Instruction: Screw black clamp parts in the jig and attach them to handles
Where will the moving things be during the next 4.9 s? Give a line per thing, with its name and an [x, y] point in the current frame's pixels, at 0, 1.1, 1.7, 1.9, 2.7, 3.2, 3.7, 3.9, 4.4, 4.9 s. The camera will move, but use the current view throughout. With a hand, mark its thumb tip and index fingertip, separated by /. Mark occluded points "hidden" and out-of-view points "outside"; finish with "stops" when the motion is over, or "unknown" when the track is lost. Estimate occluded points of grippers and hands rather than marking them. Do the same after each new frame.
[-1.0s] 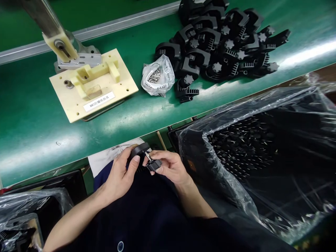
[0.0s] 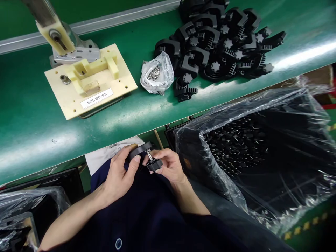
black plastic C-shaped clamp body: [140, 152] [143, 156] [145, 157] [146, 158] [144, 159] [147, 162] [147, 162] [149, 157] [125, 149] [108, 80]
black star knob with threaded bolt: [154, 165] [154, 163] [156, 162] [157, 162] [156, 163] [159, 168] [160, 168] [155, 163] [127, 153] [102, 85]
left hand: [138, 155]/[138, 146] [141, 160]/[142, 148] [144, 164]/[146, 150] [146, 165]/[147, 151] [146, 164]/[148, 153] [147, 167]/[147, 155] [148, 168]/[148, 155] [146, 165]/[146, 151] [123, 151]/[126, 144] [93, 120]/[74, 101]
right hand: [157, 168]/[156, 158] [155, 168]/[157, 156] [154, 166]/[154, 146] [154, 164]/[152, 148] [154, 167]/[150, 148] [157, 171]/[153, 152] [157, 172]/[151, 152] [156, 170]/[154, 150] [127, 153]/[124, 144] [103, 89]/[98, 74]

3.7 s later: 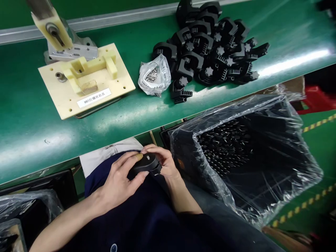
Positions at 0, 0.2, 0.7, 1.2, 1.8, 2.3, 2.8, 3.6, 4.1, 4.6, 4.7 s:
black plastic C-shaped clamp body: [144, 163] [146, 158] [122, 150] [106, 80] [95, 71] stops
black star knob with threaded bolt: [156, 169] [151, 164] [124, 155] [99, 84] [87, 77] [84, 74] [83, 75] [82, 77] stops
tiny metal screw: hidden hidden hidden hidden hidden hidden hidden hidden [166, 66] [113, 124] [101, 133]
left hand: [144, 169]/[144, 156] [142, 166]/[143, 152] [119, 152]/[123, 145] [90, 120]/[70, 100] [69, 84]/[70, 76] [80, 88]/[88, 81] [80, 89]/[87, 80] [56, 116]/[54, 107] [54, 116]/[54, 108] [77, 141]/[77, 138] [89, 144]/[89, 138]
right hand: [153, 173]/[147, 153] [152, 171]/[150, 151] [124, 154]/[121, 145] [101, 88]/[96, 74] [87, 77]/[80, 62] [106, 85]/[100, 62] [107, 89]/[100, 67] [150, 76]/[151, 76] [164, 66]/[163, 69] [114, 119]/[112, 121] [103, 130]/[97, 131]

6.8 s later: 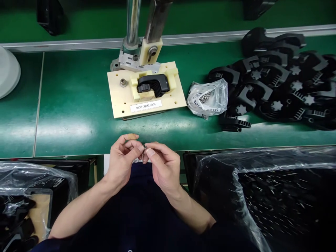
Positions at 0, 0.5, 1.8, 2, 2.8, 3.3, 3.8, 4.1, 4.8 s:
tiny metal screw: [144, 146] [152, 153] [159, 152] [191, 129] [208, 119] [161, 127] [155, 129] [154, 127] [153, 127]
left hand: [145, 144]/[138, 137] [149, 150]/[146, 143] [155, 146]/[148, 137] [151, 144]/[145, 133] [147, 144]/[141, 135] [155, 125]/[150, 115] [156, 125]/[149, 114] [154, 125]/[144, 110] [154, 126]/[143, 113]
right hand: [146, 149]/[144, 144] [155, 155]/[150, 163] [161, 148]/[163, 154] [191, 130]/[189, 135] [209, 118]/[206, 124] [163, 127]/[163, 132] [156, 127]/[157, 133] [156, 126]/[155, 129] [153, 128]/[150, 129]

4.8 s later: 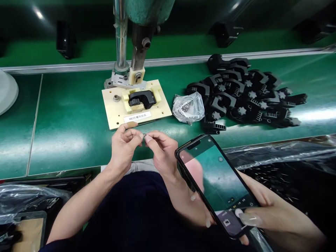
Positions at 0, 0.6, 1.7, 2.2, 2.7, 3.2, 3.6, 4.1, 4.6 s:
tiny metal screw: [144, 135] [146, 134] [137, 134] [139, 137] [141, 138] [144, 104] [136, 87] stops
left hand: [146, 134]/[135, 123] [141, 139]/[136, 133] [137, 134]/[125, 127] [133, 133]/[121, 124] [139, 137]/[128, 127] [130, 103]/[123, 96] [141, 88]/[127, 72] [141, 84]/[127, 65] [140, 84]/[126, 63]
right hand: [145, 136]/[143, 137] [147, 140]/[150, 148] [142, 179]/[146, 174] [185, 212]/[161, 195] [141, 138]/[141, 139] [143, 104]/[141, 107] [136, 86]/[134, 87] [137, 85]/[134, 87] [137, 82]/[140, 88]

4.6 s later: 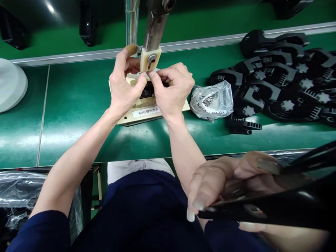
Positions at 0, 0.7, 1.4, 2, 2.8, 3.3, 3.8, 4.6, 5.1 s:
left hand: [152, 71]/[135, 45] [148, 73]/[139, 35] [151, 69]/[145, 44] [148, 71]/[140, 42] [149, 70]/[141, 41] stops
right hand: [148, 69]/[152, 77] [146, 67]/[149, 73] [144, 68]/[150, 72] [145, 69]/[151, 72] [159, 75]/[158, 77] [167, 78]/[164, 81] stops

